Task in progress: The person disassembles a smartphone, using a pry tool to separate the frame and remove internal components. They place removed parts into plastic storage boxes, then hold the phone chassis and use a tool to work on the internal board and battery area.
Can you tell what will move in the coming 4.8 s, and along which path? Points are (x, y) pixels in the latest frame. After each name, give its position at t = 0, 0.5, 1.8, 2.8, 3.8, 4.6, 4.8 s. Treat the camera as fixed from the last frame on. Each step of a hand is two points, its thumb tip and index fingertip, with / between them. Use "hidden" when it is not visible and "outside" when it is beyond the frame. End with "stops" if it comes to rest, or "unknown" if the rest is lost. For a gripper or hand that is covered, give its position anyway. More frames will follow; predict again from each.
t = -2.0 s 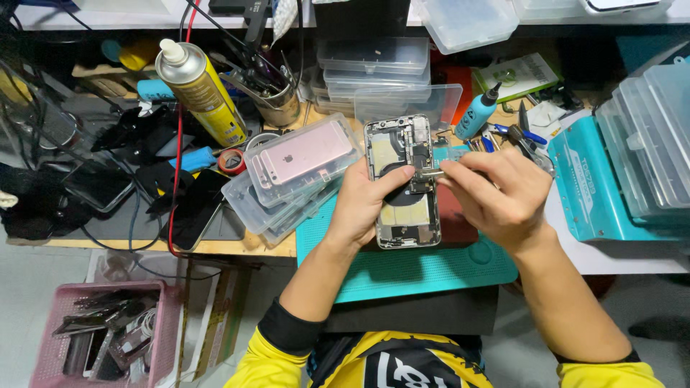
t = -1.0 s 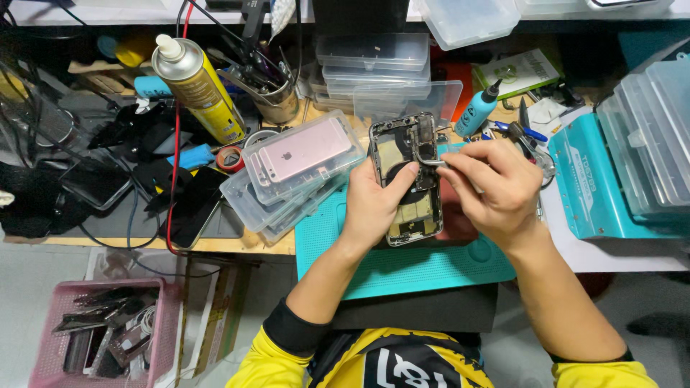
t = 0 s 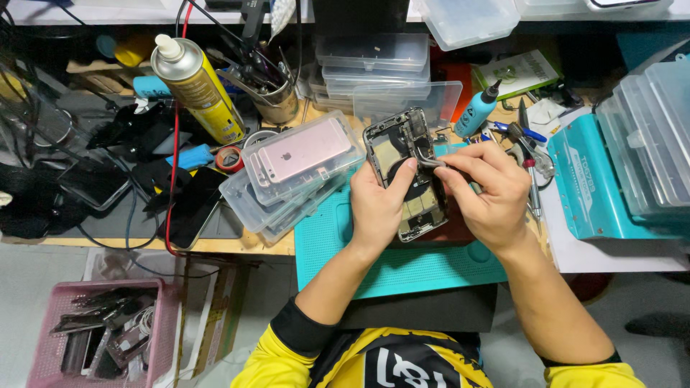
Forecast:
curved metal tweezers: (442, 165) (438, 166) (441, 159) (447, 150) (449, 155) stops
left hand: (412, 163)/(411, 150) (410, 164)/(413, 151) (399, 156)/(403, 144) (405, 153)/(409, 147) stops
right hand: (443, 169)/(444, 158) (437, 168)/(444, 158) (438, 161)/(443, 151) (445, 155)/(448, 143) (449, 157)/(451, 149) stops

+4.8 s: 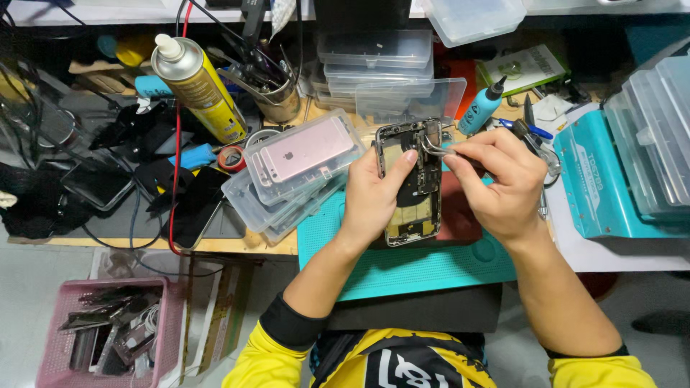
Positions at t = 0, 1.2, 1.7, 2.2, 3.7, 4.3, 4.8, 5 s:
opened smartphone chassis: (410, 182) (411, 169) (408, 169) (410, 169) (411, 174) (410, 175) (406, 177) (400, 171)
curved metal tweezers: (451, 153) (438, 156) (438, 153) (437, 156) (441, 149) (435, 151) (451, 131) (439, 145)
left hand: (413, 155)/(420, 148) (407, 159)/(411, 154) (405, 159)/(411, 159) (407, 159)/(411, 155) (405, 156)/(412, 154) (405, 155)/(412, 150) (397, 152)/(402, 142) (392, 147)/(398, 135)
right hand: (452, 156)/(456, 147) (432, 158)/(437, 153) (433, 155)/(436, 154) (432, 156)/(438, 152) (436, 152)/(441, 145) (432, 151)/(441, 144) (449, 143)/(452, 128) (444, 159)/(442, 137)

